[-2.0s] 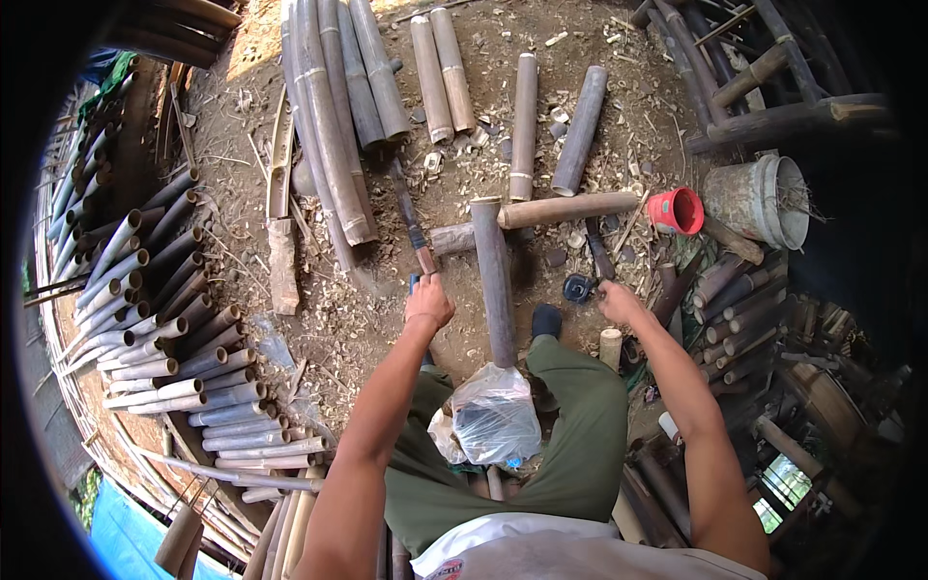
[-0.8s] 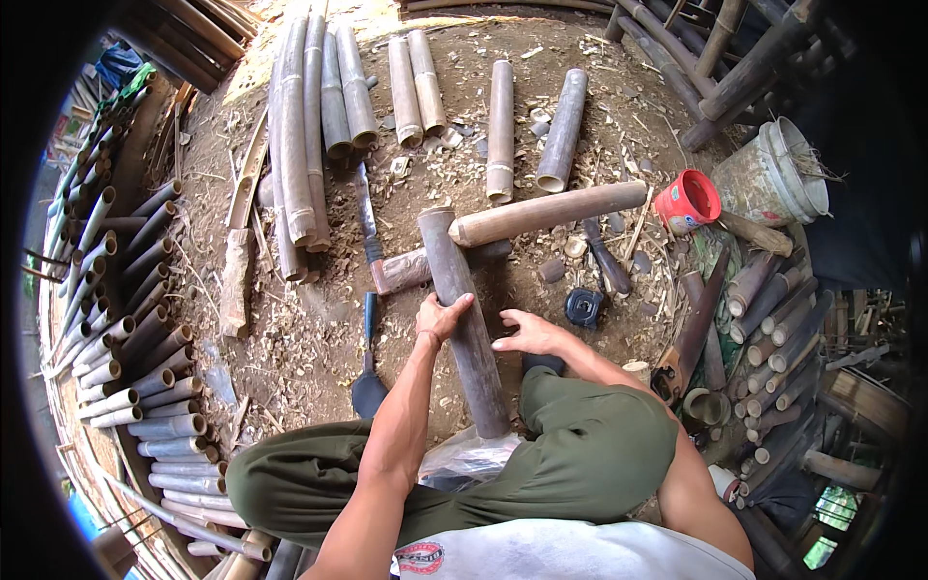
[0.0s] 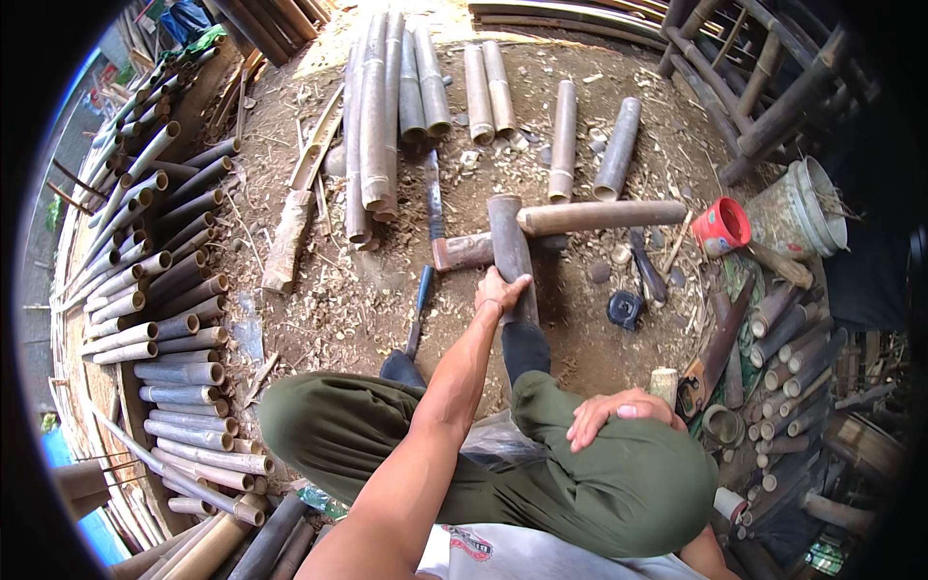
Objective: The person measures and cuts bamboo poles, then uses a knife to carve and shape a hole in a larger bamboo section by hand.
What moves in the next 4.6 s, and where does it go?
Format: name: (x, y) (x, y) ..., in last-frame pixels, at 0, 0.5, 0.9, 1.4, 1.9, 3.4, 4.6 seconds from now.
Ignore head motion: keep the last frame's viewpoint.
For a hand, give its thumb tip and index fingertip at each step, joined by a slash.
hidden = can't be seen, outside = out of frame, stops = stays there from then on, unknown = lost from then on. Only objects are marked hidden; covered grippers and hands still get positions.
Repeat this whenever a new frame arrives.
machete with wooden handle: (435, 210) (430, 218) (441, 208) (448, 171) (731, 203) (656, 291) (656, 291)
long bamboo pole: (354, 138) (354, 138) (354, 138) (354, 138) (354, 138) (354, 138) (318, 149)
long grey bamboo pole: (373, 109) (373, 109) (373, 109) (373, 109) (373, 109) (374, 94) (335, 129)
small purple lighter: (628, 412) (584, 421) (600, 422) (600, 422) (600, 422) hidden hidden
left hand: (529, 278)/(498, 274) (449, 246)/(425, 249) (457, 241)/(447, 256) (448, 214)/(427, 208) (513, 310)/(516, 281) (397, 199)/(375, 181) (329, 255)/(325, 252)
right hand: (632, 429)/(594, 455) (550, 373)/(526, 377) (478, 267)/(481, 259) (490, 220)/(492, 221) (741, 210)/(727, 197) (641, 304)/(650, 286) (596, 404)/(603, 381)

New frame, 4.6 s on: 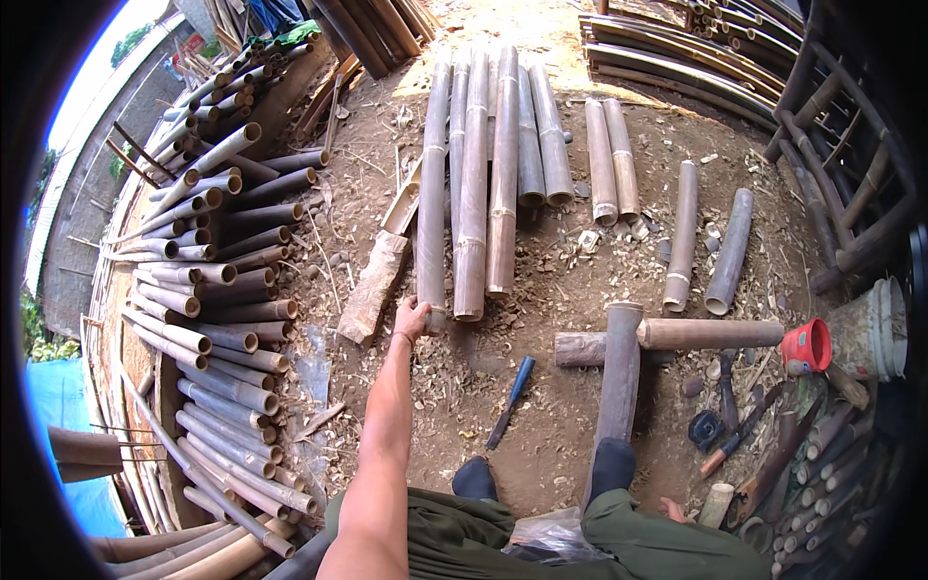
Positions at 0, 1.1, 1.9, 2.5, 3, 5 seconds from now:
long bamboo pole: (432, 188) (410, 179) (456, 197) stops
long grey bamboo pole: (473, 181) (473, 181) (489, 190) (501, 200) (556, 279) (522, 250)
left hand: (427, 305)/(421, 298) (385, 277)/(356, 274) (484, 302)/(471, 277) (493, 321)/(493, 324) (534, 385)/(555, 392) (510, 339)/(498, 340)
right hand: (657, 509)/(669, 487) (611, 523)/(618, 510) (729, 386)/(726, 358) (718, 485)/(699, 477) (530, 390)/(554, 363) (695, 337)/(707, 341)

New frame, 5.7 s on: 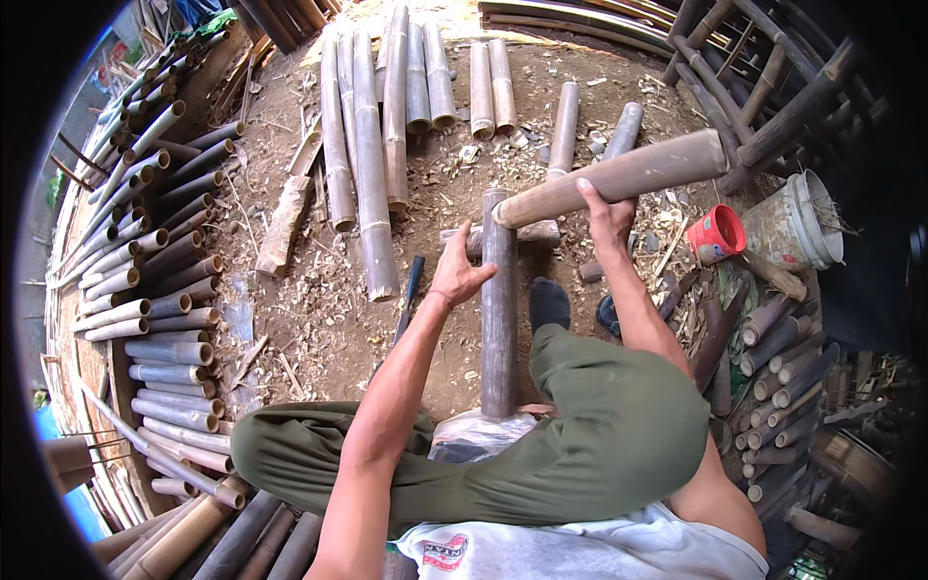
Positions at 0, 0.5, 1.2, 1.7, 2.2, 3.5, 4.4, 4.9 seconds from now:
T-shaped joined bamboo piece: (499, 275) (507, 269) (502, 279) (504, 282) (512, 271) (502, 276) (488, 291) (490, 287)
short dark wooden log: (525, 236) (530, 234) (527, 241) (524, 238) (534, 234) (522, 234) (454, 282) (505, 258)
pale wooden block: (284, 226) (284, 226) (284, 226) (284, 226) (292, 219) (327, 297) stops
long grey bamboo pole: (370, 167) (370, 167) (374, 134) (373, 115) stops
left hand: (493, 267)/(465, 221) (414, 190)/(398, 192) (329, 252)/(360, 243) (359, 228)/(366, 237) (300, 269)/(266, 260) (412, 298)/(386, 283) (508, 329)/(482, 317) (509, 320)/(490, 312)
right hand: (585, 181)/(611, 173) (545, 235)/(560, 206) (485, 300)/(517, 275) (541, 256)/(552, 215) (498, 290)/(535, 242) (533, 257)/(540, 218) (527, 272)/(502, 248) (581, 332)/(593, 300)

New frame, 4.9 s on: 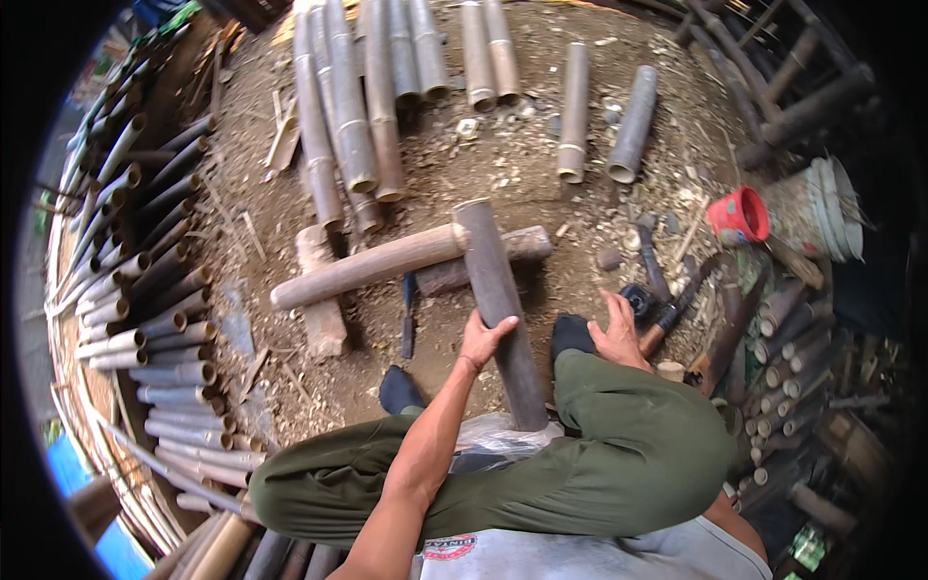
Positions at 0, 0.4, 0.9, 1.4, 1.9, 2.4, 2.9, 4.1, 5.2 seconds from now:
small curved carving knife: (651, 261) (651, 261) (651, 261) (651, 261) (647, 264) (643, 268) (615, 292) (610, 270) (552, 264)
black tape measure with green tape: (637, 302) (624, 302) (566, 284) (562, 316) (364, 268) (451, 292) (429, 309) (474, 290) (446, 235)
left hand: (516, 319)/(494, 307) (499, 324)/(459, 300) (534, 255)/(577, 262) (586, 335)/(560, 287) (389, 266)/(355, 252) (457, 320)/(457, 284) (439, 332)/(437, 298) (488, 320)/(485, 293) (440, 222)/(437, 210)
right hand: (593, 325)/(604, 291) (620, 322)/(633, 282) (583, 316)/(607, 242) (571, 316)/(574, 298) (601, 248)/(609, 209) (635, 268)/(652, 242) (502, 365)/(512, 327) (611, 290)/(619, 264) (562, 275)/(551, 257)

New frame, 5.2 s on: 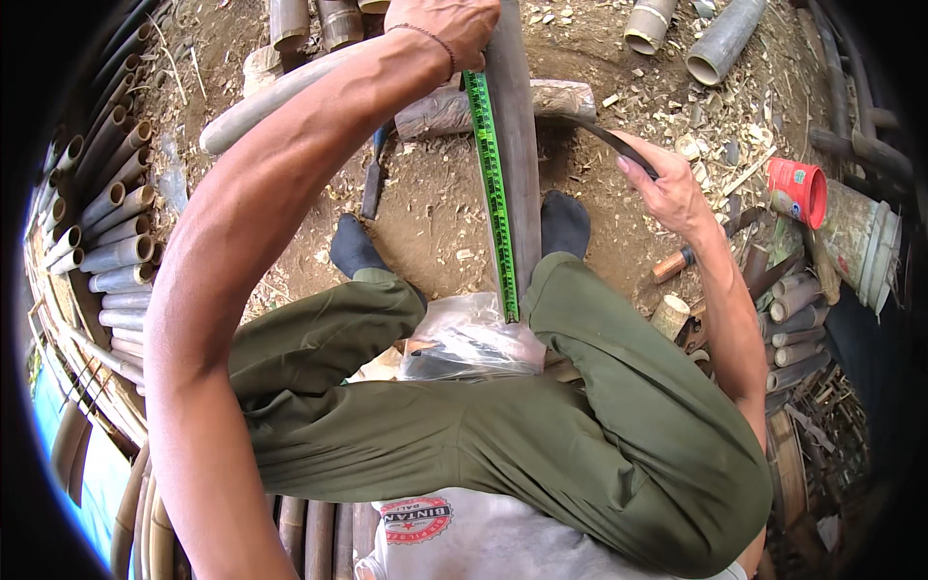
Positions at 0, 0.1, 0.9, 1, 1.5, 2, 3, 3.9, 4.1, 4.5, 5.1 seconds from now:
small curved carving knife: (612, 142) (609, 137) (558, 107) (553, 108) (644, 115) (576, 201) (559, 237) (556, 227) (620, 225) (564, 310) (547, 312)
left hand: (463, 36)/(463, 21) (477, 32)/(477, 21) (493, 24)/(491, 19) (486, 25)/(484, 20) (483, 19)/(479, 19) (483, 21)/(481, 19) (469, 45)/(477, 24) (458, 47)/(462, 23) (489, 41)/(494, 20) (466, 49)/(472, 29) (464, 52)/(471, 36)
right hand: (620, 162)/(610, 131) (607, 151)/(594, 124) (566, 123)/(567, 107) (563, 123)/(562, 107) (652, 126)/(642, 106) (578, 204)/(557, 177) (559, 233)/(539, 215) (565, 218)/(545, 201) (630, 224)/(614, 198) (573, 302)/(549, 284) (562, 300)/(539, 285)

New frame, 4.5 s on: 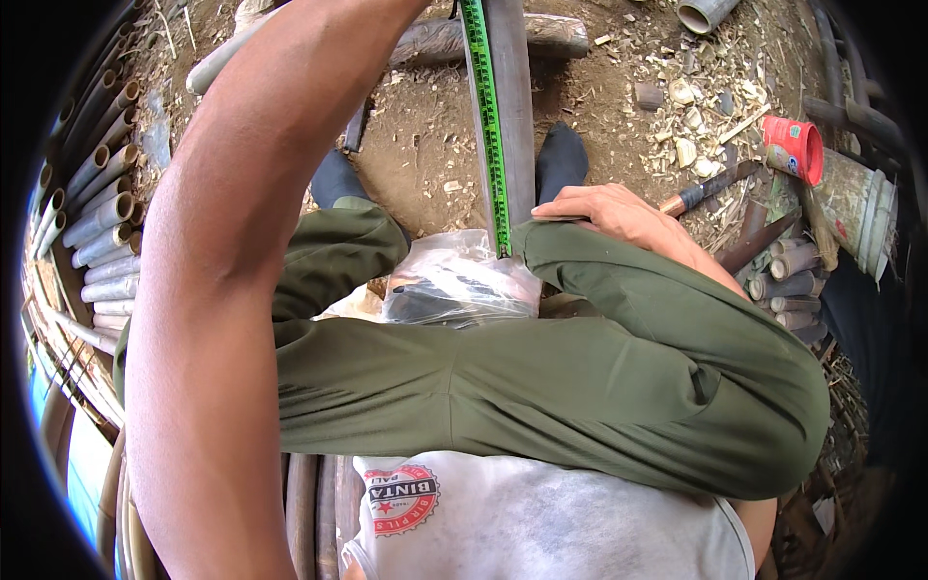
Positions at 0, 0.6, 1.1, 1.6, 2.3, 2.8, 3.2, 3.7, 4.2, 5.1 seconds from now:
T-shaped joined bamboo piece: (509, 72) (509, 72) (509, 72) (509, 72) (509, 72) (509, 72) (509, 72) (509, 72) (482, 20) (489, 29)
small curved carving knife: (563, 219) (543, 228) (539, 226) (542, 224) (545, 220) (672, 103) (678, 121) stops
black tape measure with green tape: hidden hidden hidden hidden hidden (364, 23) (388, 97) (416, 177) stops
left hand: outside outside outside outside outside (337, 54)/(346, 10) (308, 114)/(297, 67) (438, 147)/(435, 116) (348, 29)/outside (365, 14)/outside
right hand: (570, 230)/(542, 211) (557, 232)/(531, 217) (553, 230)/(526, 217) (559, 233)/(532, 217) (561, 224)/(543, 214) (651, 127)/(682, 97) (666, 212)/(696, 192) (642, 137)/(658, 108) (645, 187)/(677, 173) (667, 199)/(669, 204)

